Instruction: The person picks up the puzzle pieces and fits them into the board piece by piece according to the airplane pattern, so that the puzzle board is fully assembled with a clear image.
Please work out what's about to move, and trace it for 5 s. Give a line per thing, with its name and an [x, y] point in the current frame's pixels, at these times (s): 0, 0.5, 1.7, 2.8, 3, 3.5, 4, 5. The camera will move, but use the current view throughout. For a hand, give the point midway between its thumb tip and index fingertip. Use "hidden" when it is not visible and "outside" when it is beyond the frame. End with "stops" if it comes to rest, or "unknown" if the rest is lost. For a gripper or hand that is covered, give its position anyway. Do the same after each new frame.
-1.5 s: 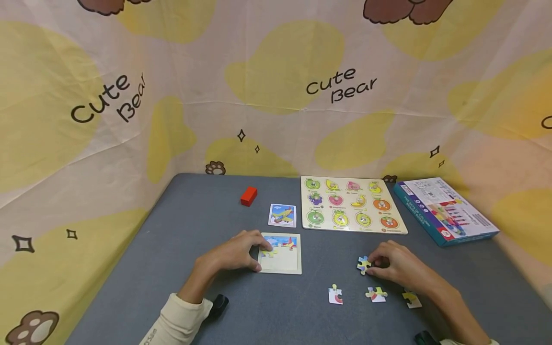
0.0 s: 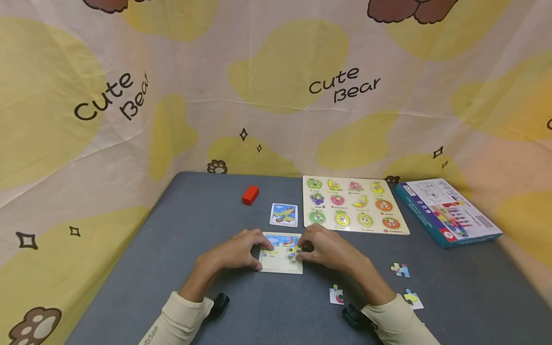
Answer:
yellow and blue center jigsaw piece: [294, 253] [283, 254] stops
right hand: [295, 255] [285, 254] [278, 254] [281, 251] [285, 252] [319, 252] [360, 259] [398, 267]

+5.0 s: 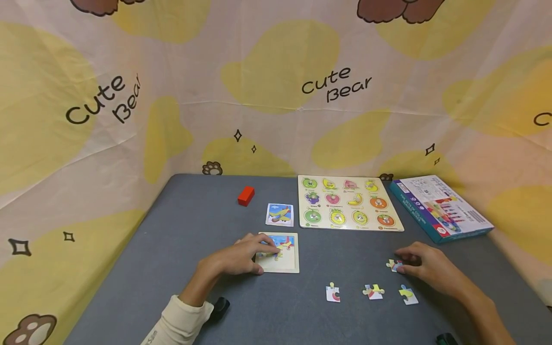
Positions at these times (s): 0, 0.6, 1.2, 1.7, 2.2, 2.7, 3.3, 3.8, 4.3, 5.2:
blue edge jigsaw piece: [395, 265] [396, 265] [392, 263] [366, 257] [337, 249] [312, 248] [291, 250] stops
right hand: [393, 263] [396, 268] [393, 268] [366, 262] [338, 253] [313, 252] [291, 253] [288, 254] stops

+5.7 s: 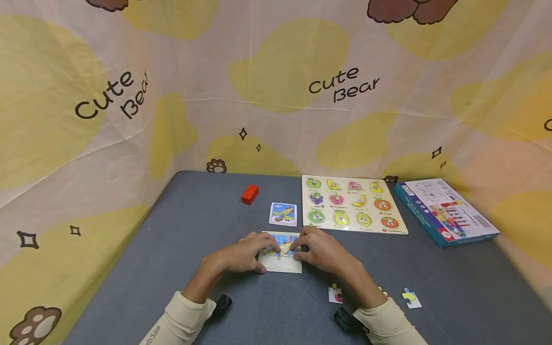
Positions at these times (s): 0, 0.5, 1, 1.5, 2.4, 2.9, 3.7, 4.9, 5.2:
white and red corner jigsaw piece: [335, 294] [335, 294] [335, 294] [335, 294] [335, 294] [335, 294] [334, 294] [304, 273] [291, 268]
right hand: [289, 254] [288, 253] [291, 250] [296, 254] [327, 288] [334, 300] [335, 301] [305, 278] [293, 272]

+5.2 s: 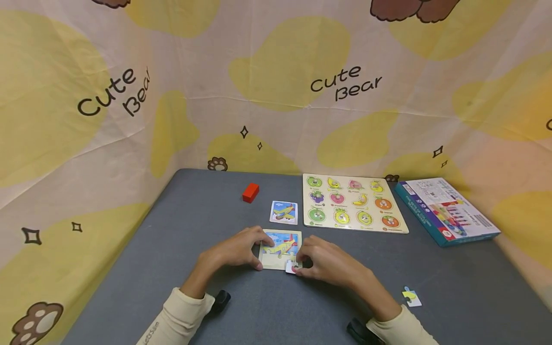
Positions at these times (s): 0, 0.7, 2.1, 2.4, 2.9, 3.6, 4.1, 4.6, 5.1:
white and red corner jigsaw piece: [292, 265] [273, 260] stops
right hand: [294, 270] [275, 262] [269, 262] [270, 261] [270, 263] [280, 254] [312, 260] [345, 272] [368, 287]

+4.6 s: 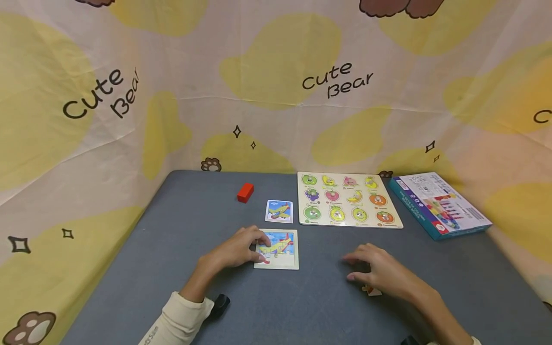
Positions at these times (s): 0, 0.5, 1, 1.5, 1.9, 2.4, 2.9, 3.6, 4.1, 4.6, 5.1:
red, yellow and white edge jigsaw piece: [372, 289] [372, 289] [372, 288] [372, 288] [371, 288] [367, 285] [346, 269] [308, 261] [281, 258] [274, 257] [274, 258]
right hand: [341, 270] [364, 283] [378, 293] [374, 292] [372, 293] [369, 291] [348, 273] [309, 265] [285, 263] [278, 260] [277, 261]

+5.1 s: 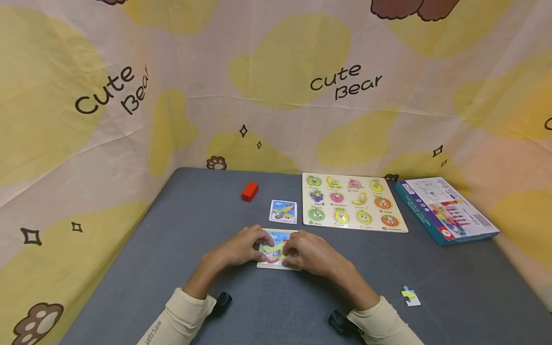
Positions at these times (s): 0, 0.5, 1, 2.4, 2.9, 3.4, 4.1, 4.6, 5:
left hand: [265, 254] [266, 254] [268, 253] [276, 258] stops
right hand: [280, 261] [278, 261] [280, 259] [314, 257] [357, 271] [385, 283] [406, 298] [409, 299] [413, 301]

